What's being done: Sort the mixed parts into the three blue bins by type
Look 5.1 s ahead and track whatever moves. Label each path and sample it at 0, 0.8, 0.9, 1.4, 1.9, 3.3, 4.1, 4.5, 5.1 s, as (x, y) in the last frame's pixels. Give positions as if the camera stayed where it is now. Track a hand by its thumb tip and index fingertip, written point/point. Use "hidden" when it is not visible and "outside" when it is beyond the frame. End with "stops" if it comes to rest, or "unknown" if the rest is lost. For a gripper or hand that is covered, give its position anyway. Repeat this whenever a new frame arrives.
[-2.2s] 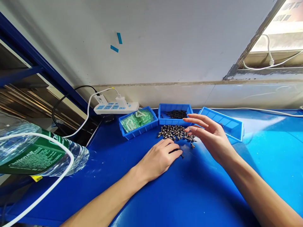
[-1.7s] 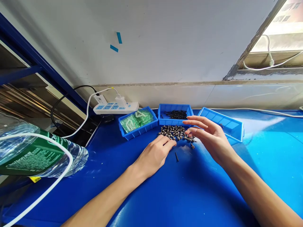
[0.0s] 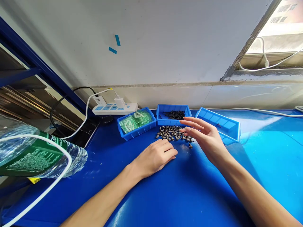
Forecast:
left hand: (175, 154)/(176, 156) (171, 141)/(174, 142) (170, 139)/(173, 143) (165, 143)/(167, 144) (162, 138)/(169, 135) (162, 134)/(166, 130) (160, 141)/(167, 132) (169, 138)/(168, 126) (163, 127)/(177, 121)
right hand: (184, 126)/(183, 118) (173, 143)/(171, 142) (175, 143)/(173, 142) (181, 128)/(181, 115) (182, 129)/(179, 125) (193, 123)/(192, 123) (181, 139)/(178, 134) (188, 136)/(182, 133) (187, 135)/(180, 132)

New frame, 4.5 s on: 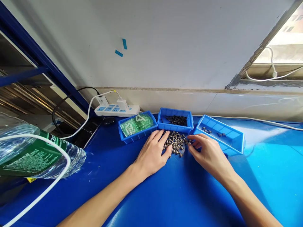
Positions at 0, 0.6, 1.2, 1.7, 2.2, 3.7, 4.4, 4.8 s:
small silver metal part: hidden hidden hidden hidden (159, 148) (177, 151) (205, 130) hidden
left hand: (169, 145)/(169, 132) (164, 133)/(179, 128) (167, 141)/(174, 139) (165, 143)/(168, 144) (158, 150)/(161, 150) (181, 151)/(171, 149) (164, 145)/(166, 146) (162, 149)/(163, 148)
right hand: (189, 144)/(184, 140) (188, 143)/(181, 139) (191, 149)/(181, 145) (193, 150)/(184, 149) (211, 126)/(215, 121) (177, 154)/(175, 150) (202, 131)/(202, 130) (204, 130)/(202, 129)

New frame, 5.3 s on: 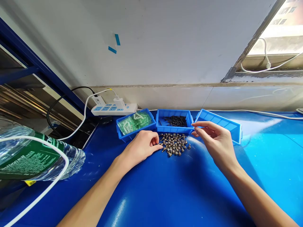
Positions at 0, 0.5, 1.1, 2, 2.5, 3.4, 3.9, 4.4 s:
small silver metal part: (161, 144) (168, 137) (172, 144) hidden hidden hidden hidden hidden
small silver metal part: hidden hidden hidden (163, 142) (172, 140) hidden hidden hidden
left hand: (162, 147)/(157, 147) (176, 141)/(166, 138) (180, 145)/(169, 141) (159, 145)/(164, 143) (175, 142)/(166, 139) (160, 143)/(165, 145) (160, 145)/(159, 146) (158, 144)/(159, 146)
right hand: (193, 127)/(190, 126) (178, 140)/(176, 136) (175, 149)/(172, 150) (194, 127)/(192, 126) (173, 145)/(172, 141) (209, 121)/(206, 118) (195, 129)/(191, 127) (191, 132)/(185, 133)

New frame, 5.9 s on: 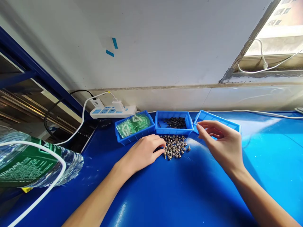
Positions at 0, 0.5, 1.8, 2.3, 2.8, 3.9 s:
small silver metal part: hidden (164, 148) (205, 124) hidden hidden hidden
small silver metal part: hidden hidden hidden hidden (166, 137) (184, 133)
left hand: (162, 150)/(164, 149) (161, 149)/(164, 152) (160, 144)/(170, 142) (155, 139)/(163, 140) (164, 139)/(168, 136) (167, 139)/(171, 140)
right hand: (196, 126)/(196, 126) (187, 133)/(186, 135) (204, 125)/(204, 124) (192, 131)/(190, 131) (183, 139)/(180, 138) (186, 133)/(187, 134)

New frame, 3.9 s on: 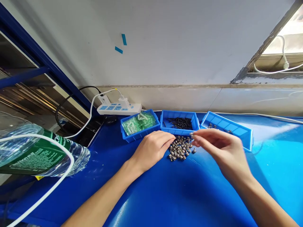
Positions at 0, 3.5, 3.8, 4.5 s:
small silver metal part: hidden hidden (170, 133) (178, 142)
left hand: (173, 140)/(177, 141) (163, 139)/(167, 140) (169, 136)/(171, 135) (179, 144)/(173, 139)

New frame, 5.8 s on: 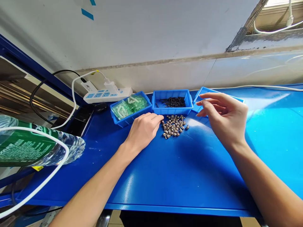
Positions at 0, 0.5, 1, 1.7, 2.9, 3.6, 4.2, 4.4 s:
small silver metal part: hidden (169, 116) (173, 119) (214, 97) hidden hidden hidden hidden
small silver metal part: hidden hidden hidden hidden hidden (173, 121) (202, 100) hidden
left hand: (158, 120)/(164, 119) (169, 120)/(170, 114) (174, 122)/(171, 116) (160, 123)/(166, 121) (159, 119)/(165, 116) (171, 119)/(166, 111) (157, 124)/(167, 123) (158, 125)/(166, 125)
right hand: (202, 102)/(199, 99) (177, 120)/(176, 113) (173, 126)/(173, 123) (215, 98)/(211, 95) (184, 114)/(181, 113) (170, 126)/(172, 124) (203, 100)/(201, 99) (198, 103)/(196, 103)

